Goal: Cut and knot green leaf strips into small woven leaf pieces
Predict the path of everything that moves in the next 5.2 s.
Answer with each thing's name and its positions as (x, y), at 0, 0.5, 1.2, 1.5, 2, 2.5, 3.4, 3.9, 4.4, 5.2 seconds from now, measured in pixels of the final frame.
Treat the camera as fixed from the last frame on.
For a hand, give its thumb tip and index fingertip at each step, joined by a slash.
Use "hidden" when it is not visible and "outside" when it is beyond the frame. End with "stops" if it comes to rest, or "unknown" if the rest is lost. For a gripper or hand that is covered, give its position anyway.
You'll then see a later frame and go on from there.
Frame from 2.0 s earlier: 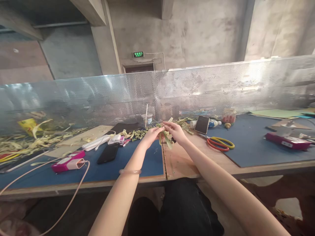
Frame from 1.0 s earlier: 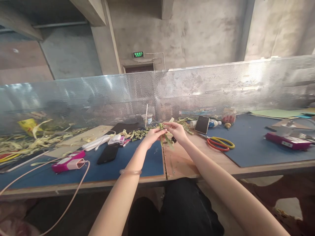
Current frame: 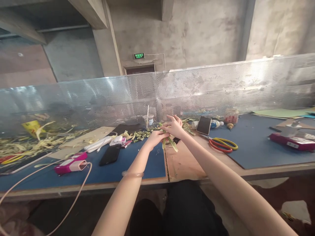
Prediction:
green leaf strip weaving: (167, 136) (167, 135) (162, 132) (162, 132) (161, 132) (159, 132) (159, 134) (160, 133) (159, 133) (164, 132)
left hand: (170, 134)/(170, 138) (170, 136)/(170, 139) (161, 127)/(162, 129) (162, 129)/(162, 131) (162, 129)/(163, 131) (161, 128)/(161, 130) (161, 128)/(161, 131) (159, 126)/(162, 128) (160, 127)/(161, 130) (162, 128)/(166, 133)
right hand: (160, 128)/(163, 130) (159, 129)/(159, 129) (164, 132)/(167, 135) (165, 133)/(169, 137) (167, 132)/(170, 136) (157, 139)/(160, 146) (157, 143)/(162, 150) (160, 141)/(164, 148) (158, 143)/(162, 148) (168, 128)/(165, 132)

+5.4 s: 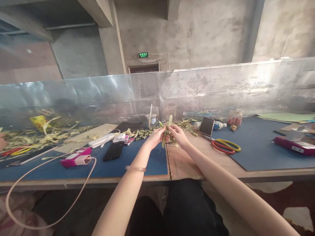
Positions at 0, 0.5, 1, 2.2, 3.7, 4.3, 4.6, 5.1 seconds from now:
right hand: (170, 128)/(168, 130) (170, 128)/(171, 130) (168, 129)/(167, 131) (167, 130)/(168, 135) (172, 125)/(170, 131) (166, 133)/(168, 137) stops

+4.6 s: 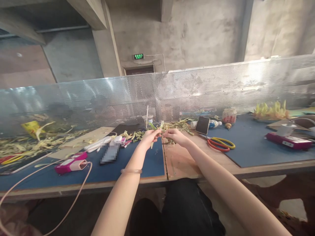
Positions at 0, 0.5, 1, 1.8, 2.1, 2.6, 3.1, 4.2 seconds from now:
left hand: (161, 130)/(161, 133) (163, 130)/(162, 133) (161, 126)/(163, 131) (166, 134)/(161, 121) (166, 133)/(161, 121) (164, 132)/(167, 128) (164, 130)/(166, 129) (160, 127)/(159, 129)
right hand: (163, 135)/(166, 138) (164, 134)/(167, 138) (168, 128)/(169, 133) (165, 131)/(165, 132) (166, 130)/(166, 132) (164, 133)/(164, 132) (168, 128)/(165, 126) (162, 136)/(159, 128)

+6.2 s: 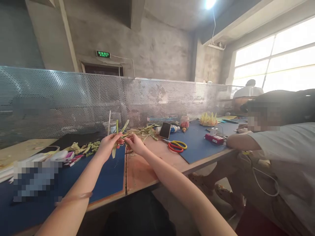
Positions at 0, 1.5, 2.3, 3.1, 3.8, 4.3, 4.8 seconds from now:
green leaf strip weaving: (121, 136) (127, 140) (130, 143) (132, 143) (131, 143) (132, 144) (125, 142)
left hand: (123, 135)/(123, 136) (127, 140)/(131, 141) (130, 141)/(133, 146) (131, 143)/(134, 147) (131, 143)/(134, 147) (131, 143)/(135, 146) (126, 138)/(130, 143)
right hand: (125, 139)/(127, 137) (128, 137)/(129, 141) (129, 138)/(129, 142) (129, 138)/(131, 141) (129, 138)/(132, 141) (130, 136)/(133, 140) (122, 136)/(123, 138)

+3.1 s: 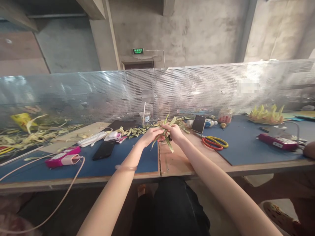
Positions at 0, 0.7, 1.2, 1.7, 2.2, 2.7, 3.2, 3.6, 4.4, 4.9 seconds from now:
green leaf strip weaving: (165, 131) (164, 131) (165, 131) (159, 129) (160, 129) (155, 125) stops
left hand: (164, 131)/(166, 134) (164, 130)/(166, 134) (164, 131)/(167, 134) (159, 125)/(163, 130) (160, 132)/(162, 128) (154, 124)/(154, 125) (154, 124)/(155, 126) (154, 123)/(154, 127) (153, 122)/(153, 127) (151, 121)/(151, 126)
right hand: (163, 126)/(164, 129) (163, 126)/(165, 129) (164, 124)/(166, 128) (156, 124)/(157, 125) (160, 123)/(160, 125) (155, 120)/(153, 126) (155, 121)/(153, 126) (155, 120)/(156, 126) (158, 118)/(158, 124) (158, 119)/(158, 124)

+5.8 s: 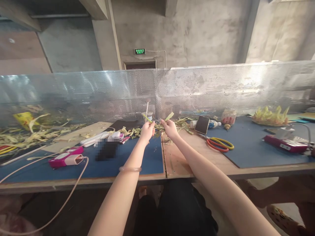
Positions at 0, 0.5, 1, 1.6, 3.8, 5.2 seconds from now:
right hand: (162, 120)/(163, 126) (161, 120)/(163, 126) (161, 120)/(166, 126) (164, 120)/(167, 127) (157, 127)/(158, 134) (160, 125)/(160, 128)

